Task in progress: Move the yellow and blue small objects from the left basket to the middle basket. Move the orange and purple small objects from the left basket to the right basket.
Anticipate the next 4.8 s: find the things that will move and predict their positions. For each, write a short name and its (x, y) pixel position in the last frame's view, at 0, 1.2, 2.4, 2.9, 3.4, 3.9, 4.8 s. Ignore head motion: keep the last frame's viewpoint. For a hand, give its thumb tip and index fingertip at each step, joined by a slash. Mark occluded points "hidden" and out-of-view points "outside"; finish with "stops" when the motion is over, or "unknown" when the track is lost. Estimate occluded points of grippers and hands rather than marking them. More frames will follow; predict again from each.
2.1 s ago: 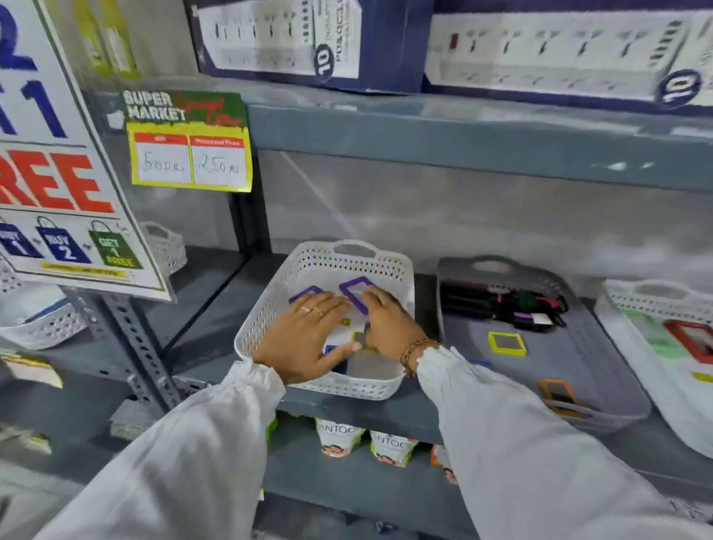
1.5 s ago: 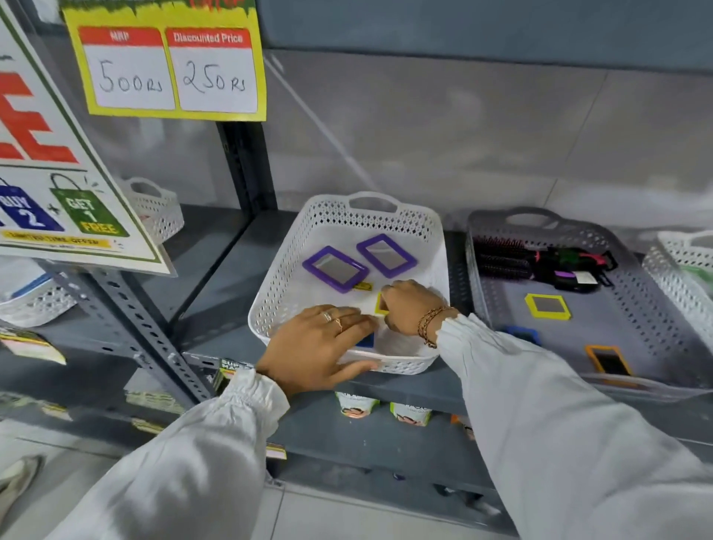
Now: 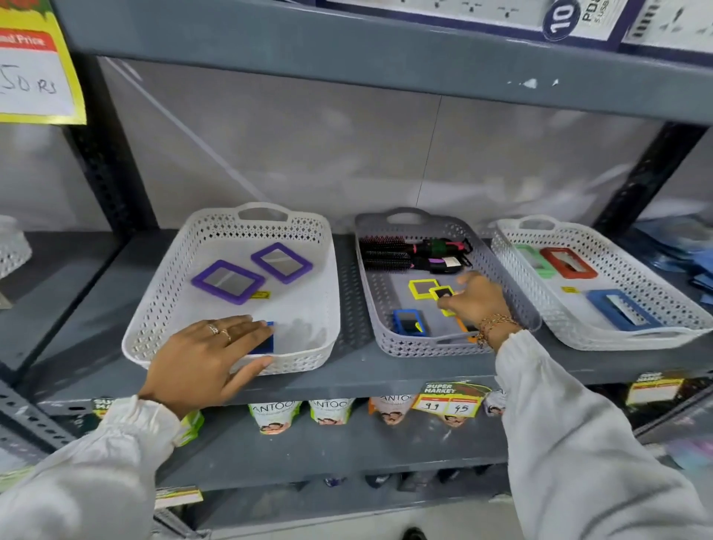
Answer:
small yellow-framed mirror: (444, 298) (421, 287) stops
small blue-framed mirror: (263, 340) (263, 340) (386, 240) (414, 323) stops
small orange-framed mirror: hidden hidden hidden hidden hidden (204, 341) (222, 314)
left hand: (269, 354)/(264, 327) (268, 353)/(264, 331) (265, 354)/(259, 331) (265, 356)/(261, 333) (266, 356)/(260, 334) (199, 301)/(186, 277) (201, 312)/(196, 294)
right hand: (440, 302)/(459, 285) (400, 258)/(387, 225) (383, 252)/(394, 255) (403, 314)/(417, 320) (396, 318)/(418, 315) (275, 277)/(286, 261) (231, 344)/(227, 336)

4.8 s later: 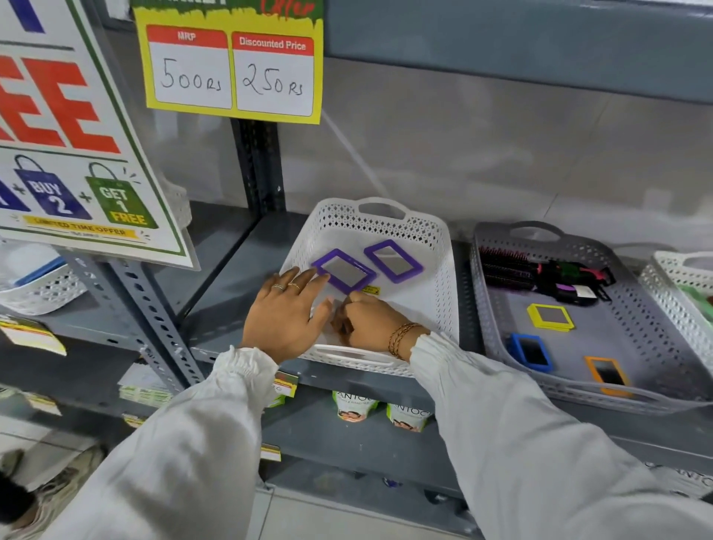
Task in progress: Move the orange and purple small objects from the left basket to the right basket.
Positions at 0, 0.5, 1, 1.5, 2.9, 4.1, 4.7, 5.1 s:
small orange-framed mirror: (350, 305) (367, 291) (582, 305) (610, 367) (609, 374) stops
purple-framed mirror: (343, 271) (343, 271) (343, 271) (343, 271) (334, 266) (494, 237) outside outside
left hand: (327, 300)/(320, 280) (329, 299)/(321, 278) (333, 302)/(322, 278) (332, 299)/(321, 276) (331, 302)/(323, 289) (480, 331)/(452, 310) (484, 342)/(454, 310) (489, 343)/(457, 307)
right hand: (343, 333)/(339, 324) (368, 303)/(379, 281) (569, 319)/(589, 307) (602, 354)/(638, 336) (334, 279)/(343, 265) (481, 267)/(512, 241) outside unknown

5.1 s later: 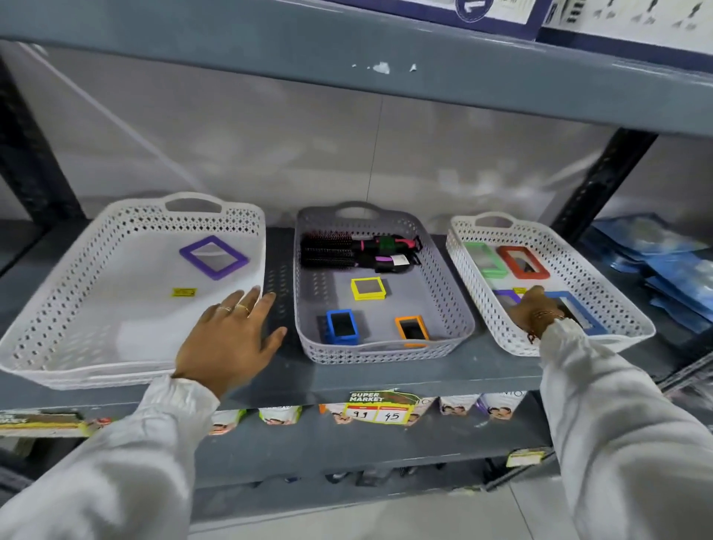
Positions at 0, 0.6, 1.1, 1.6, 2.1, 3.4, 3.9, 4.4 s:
purple-framed mirror: (496, 274) (512, 310) stops
purple-framed mirror: (214, 257) (214, 257) (207, 256) (204, 249) (313, 203) (509, 300) stops
left hand: (284, 327)/(265, 297) (284, 327)/(268, 293) (267, 327)/(254, 297) (271, 329)/(254, 303) (272, 329)/(246, 303) (286, 330)/(258, 305) stops

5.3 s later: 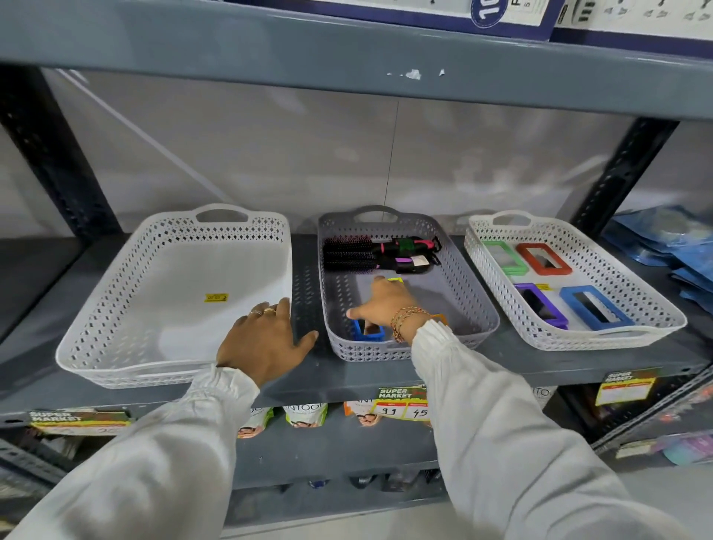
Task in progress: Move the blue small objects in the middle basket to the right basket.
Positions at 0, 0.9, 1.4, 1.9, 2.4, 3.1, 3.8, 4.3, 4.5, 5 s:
left hand: (315, 328)/(286, 306) (314, 329)/(286, 310) (309, 321)/(281, 290) (170, 314)/(182, 304) (151, 329)/(166, 313) (261, 286)/(251, 261) (387, 339)/(374, 348) (399, 338)/(377, 353) (408, 336)/(382, 323) (569, 320)/(541, 284)
right hand: (348, 314)/(373, 293) (357, 321)/(373, 300) (346, 298)/(369, 277) (257, 325)/(264, 311) (258, 329)/(278, 317) (387, 282)/(393, 264) (447, 312)/(470, 293) (452, 315)/(474, 298) (451, 314)/(473, 294) (585, 297)/(602, 284)

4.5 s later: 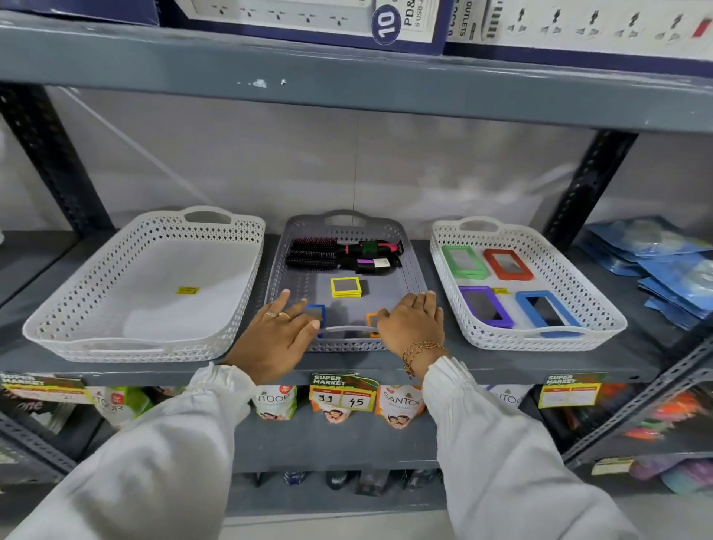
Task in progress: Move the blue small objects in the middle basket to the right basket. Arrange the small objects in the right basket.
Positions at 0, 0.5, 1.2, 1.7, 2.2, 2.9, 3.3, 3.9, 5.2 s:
left hand: (322, 320)/(320, 313) (487, 315)/(472, 282) (471, 325)/(488, 319) (487, 268)/(481, 267) (481, 288)/(472, 295) unknown
right hand: (385, 307)/(415, 290) (523, 298)/(545, 287) (538, 314)/(553, 310) (516, 293)/(514, 299) (506, 306)/(504, 317) (501, 306)/(502, 313) (475, 310)/(482, 314) (495, 266)/(502, 264) (470, 244)/(495, 244)

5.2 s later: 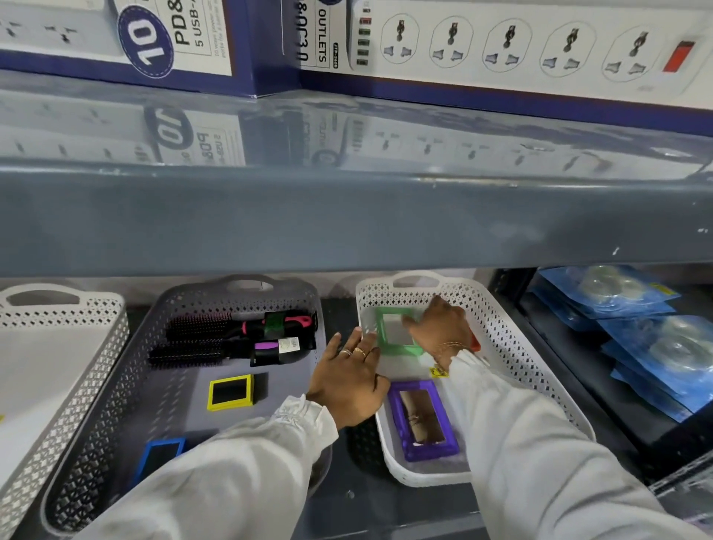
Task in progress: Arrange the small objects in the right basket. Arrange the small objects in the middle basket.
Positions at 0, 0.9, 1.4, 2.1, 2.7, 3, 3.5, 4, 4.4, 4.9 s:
red-framed mirror: (474, 342) (447, 327) stops
left hand: (384, 371)/(380, 335) (385, 366)/(381, 332) (384, 369)/(381, 332) (386, 369)/(381, 332) (378, 361)/(374, 324) (235, 363)/(230, 325) (70, 441)/(101, 390) (79, 447)/(115, 400) (67, 445)/(113, 382) (74, 444)/(116, 386)
right hand: (401, 313)/(434, 307) (432, 338)/(470, 324) (437, 332)/(475, 315) (468, 397)/(503, 349) (457, 370)/(491, 328) (321, 320)/(343, 273) (223, 410)/(211, 354) (232, 400)/(216, 362) (228, 405)/(217, 359) (201, 394)/(251, 354)

